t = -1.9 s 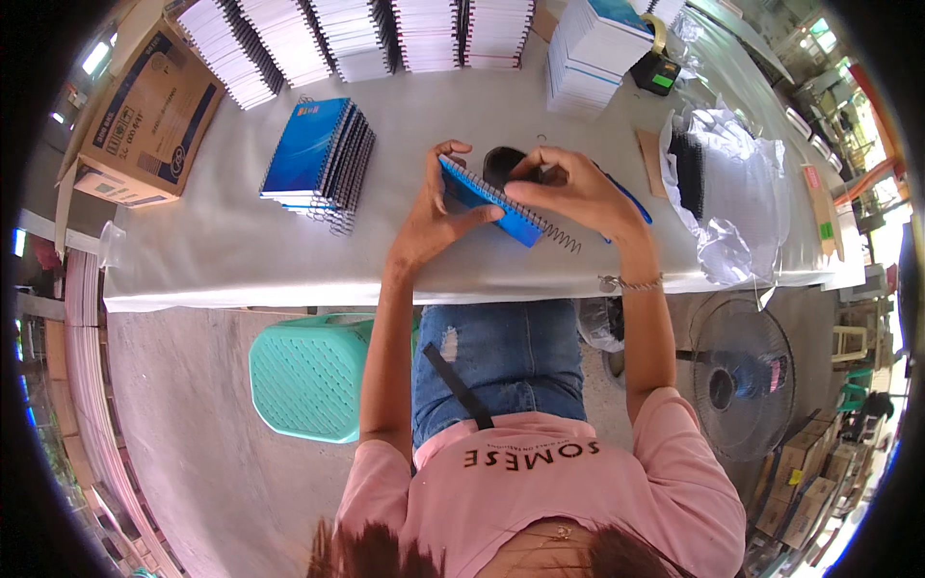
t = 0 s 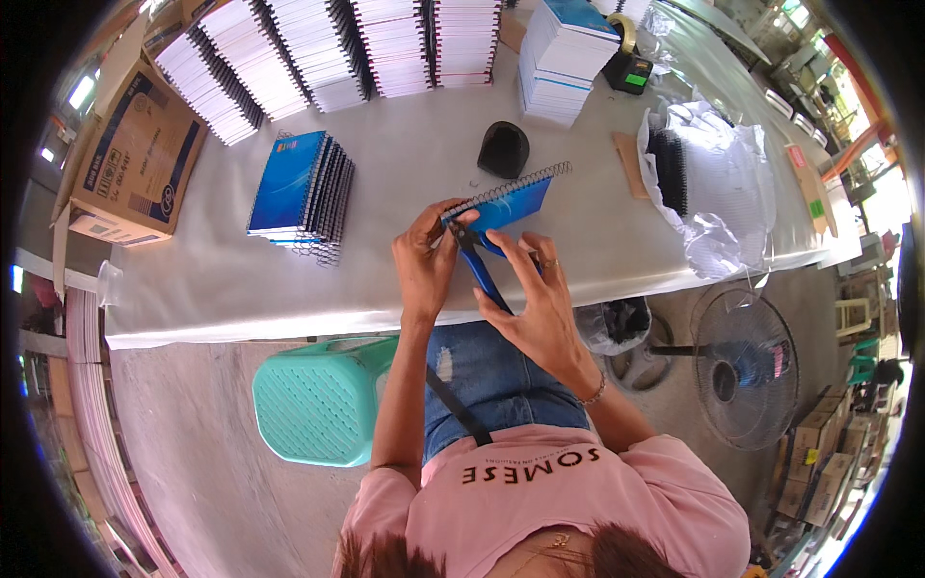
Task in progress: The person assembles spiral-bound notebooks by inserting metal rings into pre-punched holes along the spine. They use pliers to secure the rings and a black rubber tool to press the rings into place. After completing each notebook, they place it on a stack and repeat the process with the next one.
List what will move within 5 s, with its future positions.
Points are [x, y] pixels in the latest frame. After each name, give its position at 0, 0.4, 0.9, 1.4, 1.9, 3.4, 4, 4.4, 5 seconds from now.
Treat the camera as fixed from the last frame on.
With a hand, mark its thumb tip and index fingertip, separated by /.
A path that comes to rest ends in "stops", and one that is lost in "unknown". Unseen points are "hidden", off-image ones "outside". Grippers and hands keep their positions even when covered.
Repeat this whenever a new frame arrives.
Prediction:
blue notebook: [503, 205] [494, 200] [278, 164] [291, 176] [283, 178] stops
blue notebook: [581, 14] [581, 14] [581, 14] [581, 14] [596, 7] [447, 218] stops
black spiral coil: [507, 191] [494, 185] [248, 152] [265, 167] hidden hidden hidden hidden hidden
black spiral coil: hidden hidden hidden hidden hidden hidden [595, 215] [559, 217] [553, 213]
blue-handled pliers: [481, 259] [483, 271] [590, 193] stops
left hand: [464, 217]/[462, 205] [453, 217]/[454, 201] [240, 182]/[241, 185] [255, 196]/[252, 204] [348, 144]/[325, 133] [496, 220]/[460, 203] [499, 221]/[467, 206] [500, 222]/[471, 199] [503, 221]/[470, 197]
right hand: [484, 294]/[498, 231] [504, 262]/[480, 271] [594, 178]/[598, 157] [625, 22]/[623, 32] [618, 23]/[630, 25] [684, 184]/[690, 186] [623, 166]/[610, 154] [522, 217]/[522, 204] [522, 213]/[522, 199]

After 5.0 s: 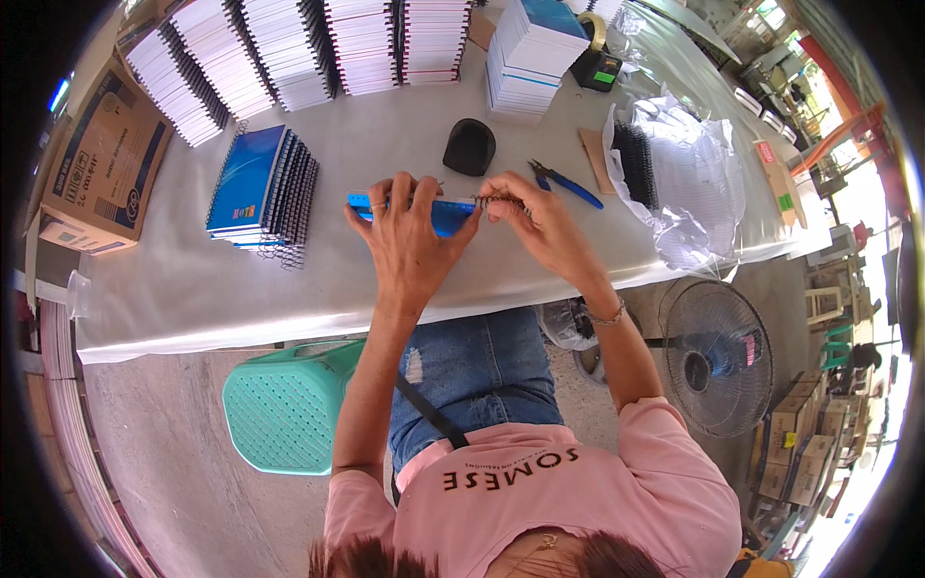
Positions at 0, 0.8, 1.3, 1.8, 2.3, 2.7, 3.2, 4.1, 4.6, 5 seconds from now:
blue notebook: [415, 214] [415, 214] [415, 209] [414, 210] [413, 222] [415, 218] [426, 229] [432, 232] stops
black spiral coil: [520, 208] [521, 207] [527, 197] [526, 200] [517, 224] [497, 231] [514, 253] [482, 240] [449, 234] [445, 218]
black rubber tool: [470, 147] [470, 147] [470, 147] [470, 147] [476, 145] [491, 200] [492, 210] [488, 185] [466, 202] [469, 189]
left hand: [469, 217]/[436, 194] [473, 215]/[435, 193] [440, 206]/[417, 181] [454, 213]/[385, 179] [449, 234]/[381, 193] [450, 234]/[385, 193] [454, 243]/[389, 184] [453, 249]/[389, 177] [451, 251]/[392, 180] [448, 239]/[394, 182]
right hand: [490, 208]/[489, 194] [486, 206]/[488, 196] [481, 195]/[489, 190] [471, 196]/[476, 190] [491, 151]/[480, 150] [492, 234]/[497, 208] [504, 248]/[491, 217] [482, 228]/[486, 207] [466, 230]/[471, 214] [467, 213]/[467, 188]

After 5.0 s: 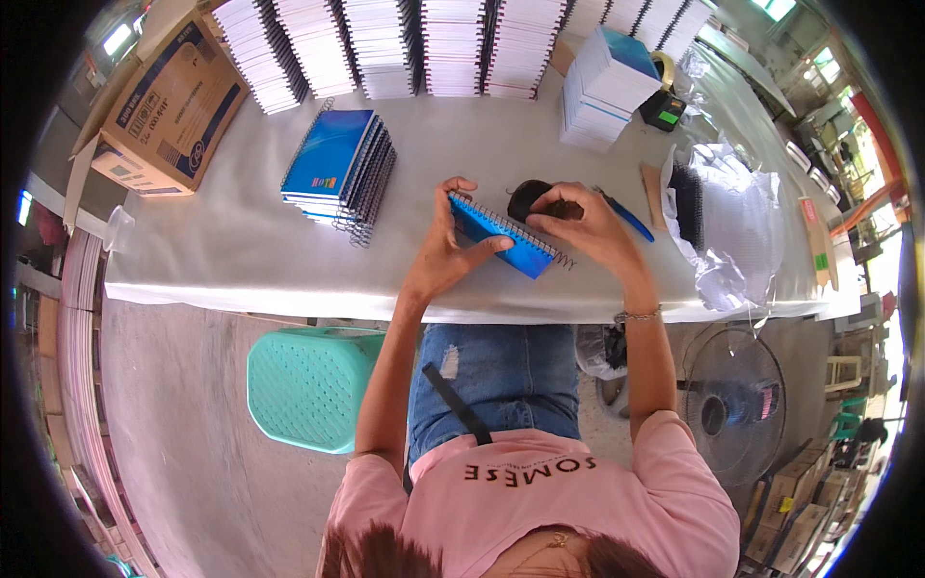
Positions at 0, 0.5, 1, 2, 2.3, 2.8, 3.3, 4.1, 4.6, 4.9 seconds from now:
blue notebook: [502, 237] [516, 215] [502, 222] [514, 219] [492, 206] [326, 116] [335, 148] stops
blue notebook: [632, 52] [632, 52] [632, 52] [632, 52] [632, 52] [632, 52] [632, 52] [629, 54] [636, 27] [535, 161]
black spiral coil: [512, 227] [515, 198] [504, 209] [512, 206] [488, 182] [339, 91] hidden hidden hidden hidden
blue-handled pliers: [622, 214] [622, 214] [566, 236] [495, 285] [543, 250] [605, 235] [627, 230] stops
black rubber tool: [538, 204] [562, 197] stops
left hand: [511, 247]/[469, 184] [496, 213]/[471, 199] [483, 218]/[482, 205] [463, 242]/[484, 211] [452, 214]/[458, 189] [287, 64]/[316, 30] [382, 114]/[391, 128] [467, 105]/[485, 90] [570, 95]/[601, 55] [511, 149]/[523, 130]
right hand: [532, 226]/[535, 203] [613, 237]/[638, 211] [542, 269]/[574, 209] [481, 300]/[481, 262] [534, 264]/[534, 236] [587, 238]/[598, 210] [618, 207]/[625, 184] [639, 63]/[641, 73] [643, 57]/[654, 39] [620, 153]/[619, 136]

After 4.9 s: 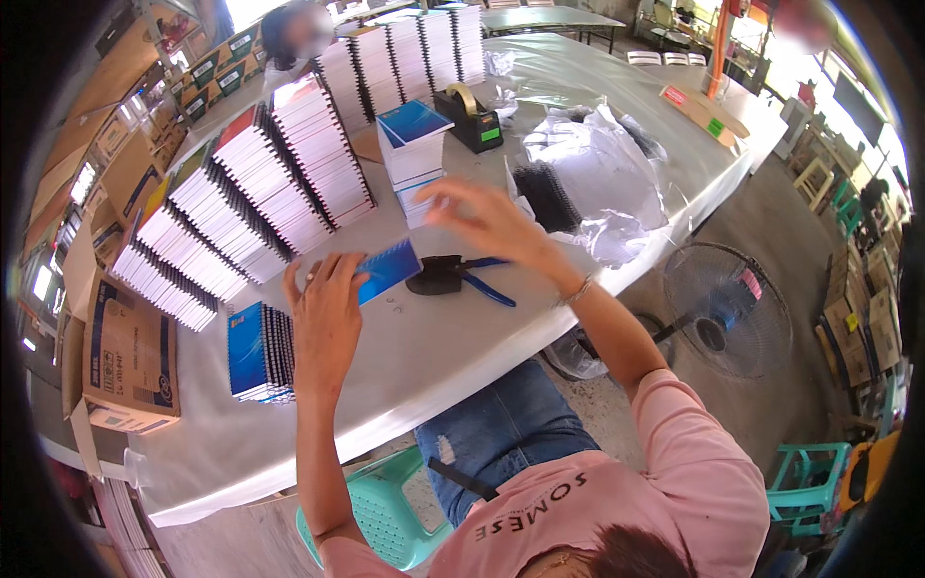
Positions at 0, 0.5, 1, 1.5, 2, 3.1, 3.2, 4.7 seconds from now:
blue notebook: [373, 276] [374, 327] [373, 325] [372, 324] [374, 321] [375, 324] [373, 323] [379, 335]
black spiral coil: hidden hidden [507, 179] [466, 298] [443, 288] [445, 283] [445, 282] [454, 312]
black rubber tool: [435, 276] [435, 276] [435, 276] [435, 276] [435, 276] [435, 276] [435, 276] [422, 295]
left hand: [354, 278]/[354, 257] [370, 326]/[366, 311] [414, 316]/[373, 309] [415, 308]/[384, 307] [417, 306]/[384, 307] [386, 313]/[358, 300] [384, 313]/[352, 302] [404, 333]/[352, 323]
right hand: [439, 215]/[433, 200] [559, 213]/[574, 210] [545, 175]/[542, 178] [424, 290]/[425, 278] [423, 289]/[419, 287] [415, 294]/[421, 290] [413, 294]/[419, 289] [438, 301]/[416, 296]

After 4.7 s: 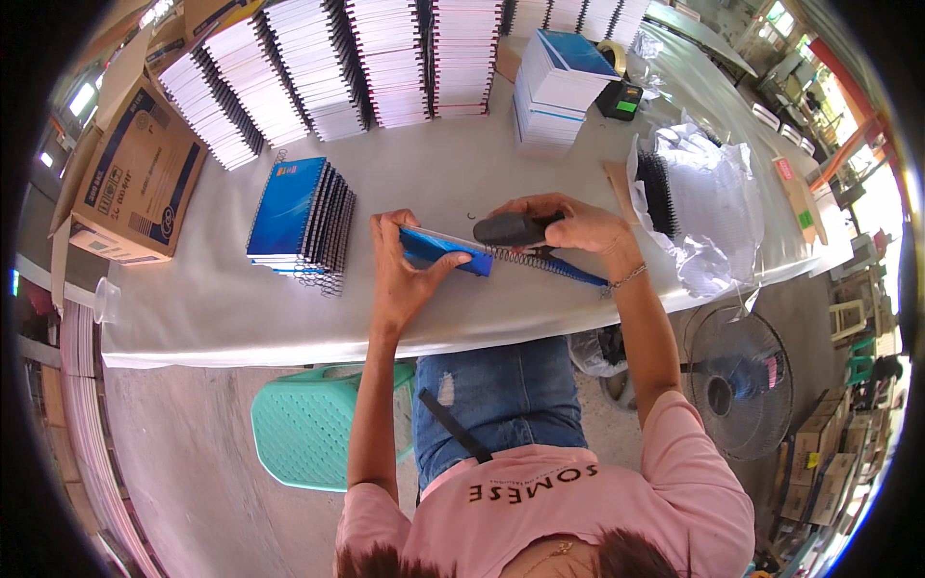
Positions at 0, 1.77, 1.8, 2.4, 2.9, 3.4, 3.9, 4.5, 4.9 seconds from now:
blue notebook: [444, 251] [447, 258] [447, 256] [452, 255] [451, 265] [462, 247] [463, 245] [465, 241] [448, 243]
black spiral coil: [535, 262] [497, 273] [494, 264] [482, 258] [483, 270] [474, 230] [470, 221] [465, 218] [445, 213]
blue-handled pliers: [572, 269] [572, 269] [572, 269] [572, 269] [572, 269] [561, 253] [515, 278] [449, 286] [497, 268]
black rubber tool: [510, 230] [476, 233] [482, 214] [471, 224] [449, 238] [466, 209] stops
left hand: [467, 260]/[415, 225] [465, 273]/[414, 214] [465, 272]/[414, 213] [470, 272]/[420, 213] [470, 274]/[423, 216] [432, 243]/[418, 231] [437, 247]/[428, 239] [417, 262]/[423, 243] [420, 248]/[410, 236]
right hand: [530, 244]/[500, 227] [492, 253]/[482, 232] [486, 241]/[481, 219] [488, 238]/[475, 228] [470, 273]/[455, 245] [556, 273]/[567, 229] [506, 294]/[520, 255] [443, 303]/[458, 269] [487, 275]/[491, 262]

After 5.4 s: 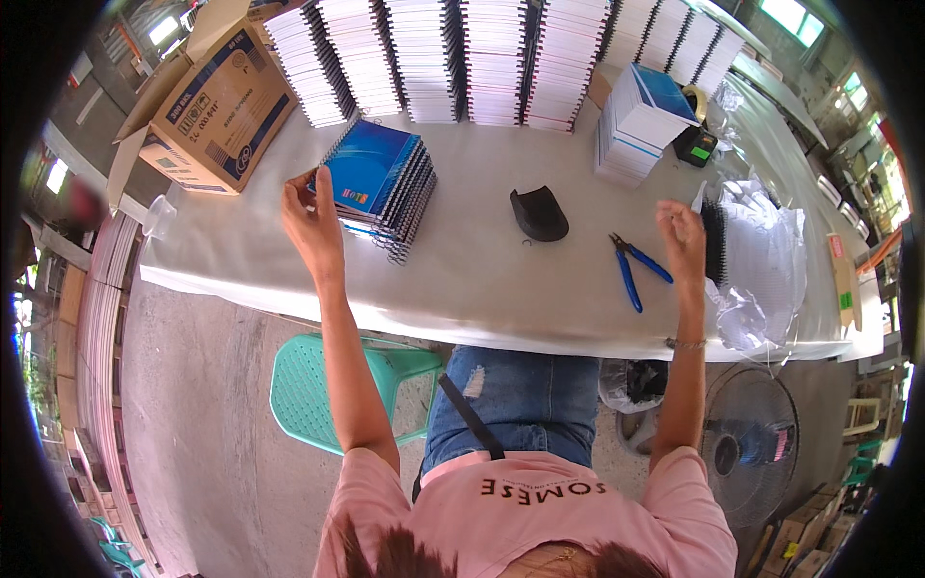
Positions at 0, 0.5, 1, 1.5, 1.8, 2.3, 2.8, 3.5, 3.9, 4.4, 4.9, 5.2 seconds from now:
blue notebook: [663, 92] [663, 92] [677, 88] [574, 251] [538, 247] [530, 247] [530, 245] [528, 243] [528, 244] [536, 242] [529, 252] [520, 251]
black spiral coil: hidden hidden hidden hidden hidden [717, 210] [619, 279] [612, 255] [610, 251] [610, 257] [605, 269] [600, 271]
black rubber tool: [539, 214] [539, 214] [539, 214] [539, 214] [539, 214] [539, 214] [539, 214] [539, 214] [539, 214] [539, 214] [569, 198] [592, 213]
left hand: [323, 169]/[317, 177] [330, 184]/[315, 184] [569, 244]/[567, 206] [542, 245]/[575, 232] [520, 251]/[552, 233] [577, 267]/[551, 241] [573, 259]/[552, 241] [576, 257]/[551, 239] [559, 249]/[548, 233] [540, 242]/[530, 217] [530, 261]/[519, 234] [526, 260]/[506, 230]
right hand: [659, 214]/[662, 205] [695, 105]/[690, 118] [681, 114]/[689, 109] [675, 230]/[676, 217] [722, 265]/[725, 270] [752, 231]/[747, 228] [596, 259]/[602, 243] [597, 248]/[596, 251] [590, 243]/[596, 241] [578, 240]/[582, 234] [578, 222]/[578, 214] [610, 225]/[609, 218]

